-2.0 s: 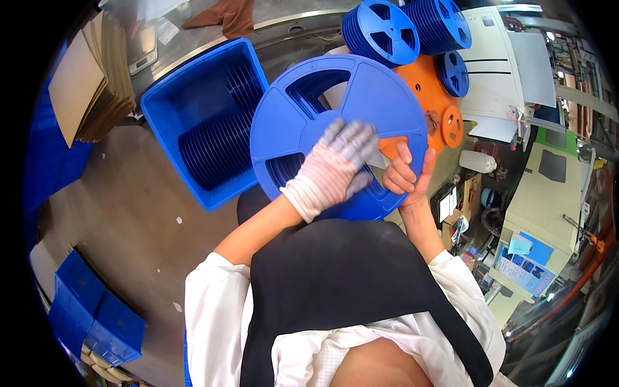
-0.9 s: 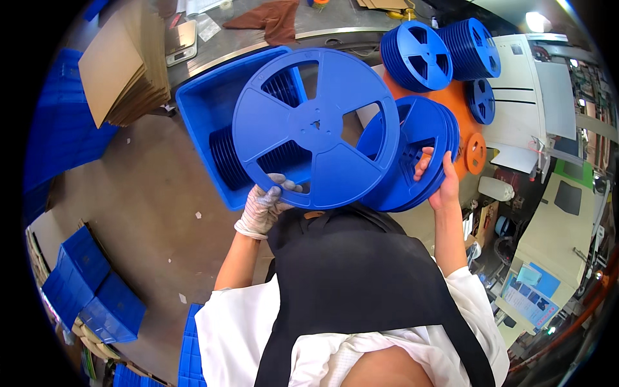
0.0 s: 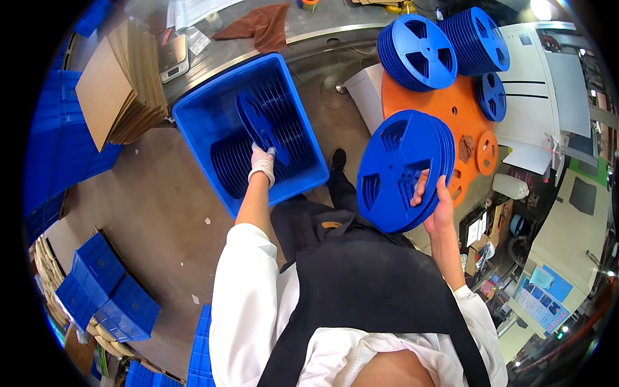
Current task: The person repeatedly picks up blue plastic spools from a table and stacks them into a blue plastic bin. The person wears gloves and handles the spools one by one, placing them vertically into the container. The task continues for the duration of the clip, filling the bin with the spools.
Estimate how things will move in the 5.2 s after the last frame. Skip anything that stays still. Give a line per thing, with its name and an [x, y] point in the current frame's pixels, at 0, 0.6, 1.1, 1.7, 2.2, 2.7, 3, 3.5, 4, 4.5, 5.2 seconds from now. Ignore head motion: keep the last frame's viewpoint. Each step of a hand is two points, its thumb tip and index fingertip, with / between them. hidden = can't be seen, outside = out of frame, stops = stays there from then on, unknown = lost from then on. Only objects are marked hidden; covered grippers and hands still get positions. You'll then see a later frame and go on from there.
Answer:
blue plastic spool: [399, 170] [382, 164] [357, 171] [298, 155] [245, 150] [251, 133] hidden hidden hidden hidden hidden
blue plastic spool: hidden hidden hidden [403, 174] [399, 178] [401, 177] [406, 167] [372, 167] [351, 167] [304, 153] [231, 157]
blue plastic spool: hidden hidden hidden hidden hidden hidden hidden hidden [387, 206] [400, 175] [398, 179]
left hand: [273, 148]/[257, 140] [309, 198]/[319, 192] [288, 212]/[297, 204] [273, 218]/[272, 208] [253, 188]/[248, 180] [260, 157]/[251, 148] [269, 168]/[248, 147] [300, 207]/[318, 201] [281, 210]/[287, 201] [266, 215]/[268, 202] [242, 177]/[234, 173]
right hand: [445, 175]/[425, 171] [474, 183]/[451, 174] [465, 180]/[430, 166] [446, 166]/[420, 159] [440, 172]/[421, 171] [435, 175]/[421, 177] [460, 180]/[443, 172] [463, 187]/[439, 169] [449, 166]/[420, 151] [439, 174]/[425, 166] [437, 178]/[421, 179]

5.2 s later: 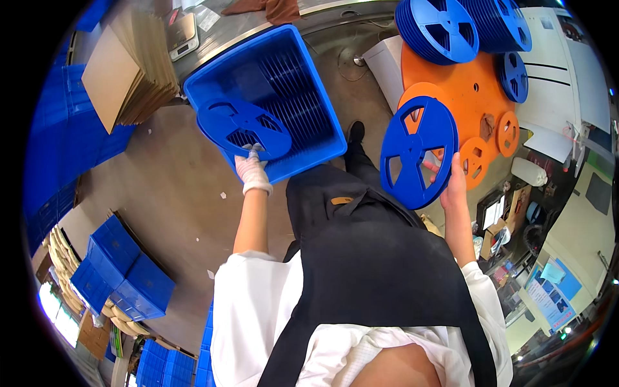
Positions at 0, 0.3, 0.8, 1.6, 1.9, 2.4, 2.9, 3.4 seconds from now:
blue plastic spool: [245, 128] [259, 102] hidden hidden hidden hidden hidden hidden
blue plastic spool: [418, 152] [422, 153] [418, 128] [358, 140] [339, 155] [342, 158] [355, 132] [322, 124]
left hand: [256, 148]/[249, 144] [268, 121]/[261, 120] [293, 134]/[264, 111] [329, 190]/[342, 157] [370, 162]/[371, 124] [343, 139]/[338, 104] [297, 200]/[303, 172] [288, 183]/[291, 174]
right hand: [458, 153]/[441, 154] [459, 154]/[441, 155] [481, 159]/[463, 154] [455, 151]/[431, 164] [439, 160]/[411, 180] [439, 163]/[412, 184] [459, 129]/[435, 137] [471, 128]/[425, 117]

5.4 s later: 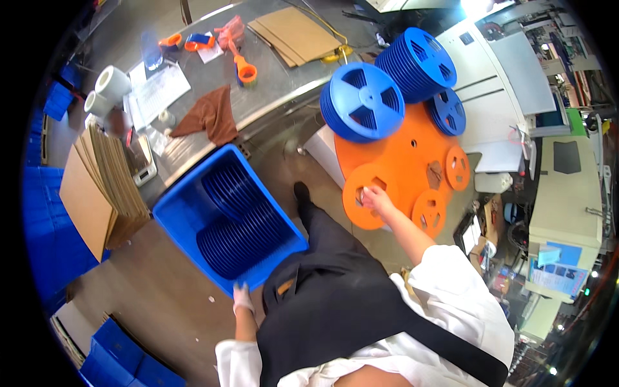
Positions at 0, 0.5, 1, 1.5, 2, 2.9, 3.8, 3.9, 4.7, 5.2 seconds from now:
stack of blue spools: [363, 102] [361, 107] [333, 145] [279, 276] [301, 281] [349, 250] [334, 250] [338, 248] [342, 266] [356, 244]
blue plastic spool: [367, 99] [364, 104] [319, 152] [271, 287] [295, 290] [252, 305] [222, 297] [219, 296] [209, 232] hidden
blue plastic spool: hidden hidden hidden hidden hidden [301, 213] [296, 198] stops
blue plastic spool: hidden hidden hidden hidden hidden [338, 267] [326, 253] [330, 252] [337, 266] [346, 249]
left hand: [248, 288]/[241, 283] [274, 300]/[268, 297] [251, 271]/[242, 263] [237, 300]/[209, 286] [292, 300]/[276, 280] [276, 327]/[273, 316] [228, 325]/[227, 312] [227, 322]/[226, 310] [222, 244]/[220, 240] [258, 262]/[246, 242]
right hand: [362, 188]/[363, 187] [336, 148]/[340, 132] [365, 153]/[356, 152] [358, 290]/[344, 289] [373, 301]/[358, 297] [377, 245]/[355, 246] [353, 250]/[348, 249] [360, 250]/[354, 248] [364, 278]/[359, 274] [410, 263]/[392, 264]

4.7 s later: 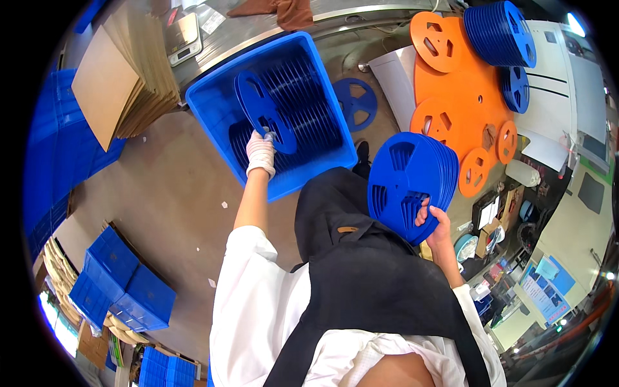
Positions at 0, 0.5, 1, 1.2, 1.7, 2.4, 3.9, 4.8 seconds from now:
stack of blue spools: [412, 187] [450, 167] [438, 185] [432, 191] [454, 185] [423, 170] [417, 187] [432, 201]
blue plastic spool: [405, 187] [443, 165] [439, 186] [428, 184] [346, 154] [242, 139] hidden hidden
blue plastic spool: hidden hidden hidden hidden [448, 184] [416, 168] [410, 187] [425, 199]
left hand: [271, 133]/[268, 129] [319, 159]/[316, 130] [360, 222]/[373, 212] [347, 214]/[360, 204] [321, 227]/[318, 217] [259, 167]/[256, 164] [352, 227]/[354, 195] [380, 183]/[376, 155]
right hand: [432, 207]/[425, 202] [497, 202]/[480, 197] [517, 214]/[497, 215] [512, 205]/[489, 202] [491, 185]/[467, 181] [462, 170]/[441, 167] [514, 213]/[487, 220] [512, 232]/[486, 236]

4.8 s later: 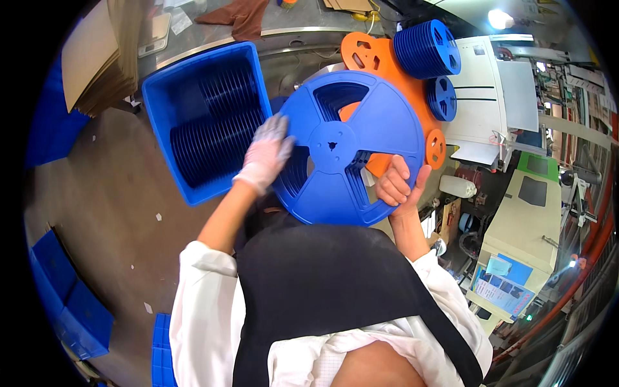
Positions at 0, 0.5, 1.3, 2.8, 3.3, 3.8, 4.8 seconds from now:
stack of blue spools: [346, 148] [342, 135] [345, 143] [339, 148] [323, 142] [324, 148] [353, 156]
blue plastic spool: [339, 147] [334, 129] [207, 127] hidden hidden hidden hidden
blue plastic spool: hidden hidden [338, 139] [338, 144] [320, 138] [321, 146] [239, 98]
left hand: [298, 147]/[295, 123] [270, 179]/[284, 166] [198, 177]/[197, 171] [263, 158]/[287, 153] [242, 175]/[264, 157] [269, 189]/[294, 174] [208, 166]/[211, 154]
right hand: [434, 166]/[408, 176] [427, 117]/[385, 116] [388, 131]/[370, 137] [417, 182]/[394, 164] [415, 167]/[383, 148] [412, 173]/[382, 156] [385, 155]/[367, 152]

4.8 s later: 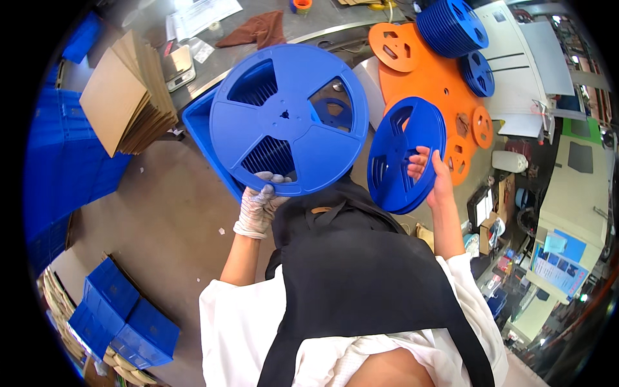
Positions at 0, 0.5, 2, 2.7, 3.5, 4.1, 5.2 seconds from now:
stack of blue spools: [407, 155] [400, 163] [392, 148] [411, 162] [406, 171] [403, 142] [361, 158]
blue plastic spool: [287, 118] [232, 158] hidden hidden hidden hidden hidden
blue plastic spool: [402, 155] [393, 161] [393, 147] [320, 126] [236, 143] hidden hidden
left hand: [271, 186]/[271, 175] [246, 182]/[242, 175] [326, 181]/[341, 172] [288, 188]/[288, 177] [247, 160]/[241, 157] [277, 159]/[261, 139] [361, 155]/[365, 126]
right hand: [437, 150]/[419, 148] [432, 157]/[415, 158] [469, 167]/[449, 161] [450, 163]/[433, 158] [444, 167]/[426, 168] [466, 166]/[447, 164] [433, 164]/[418, 176]

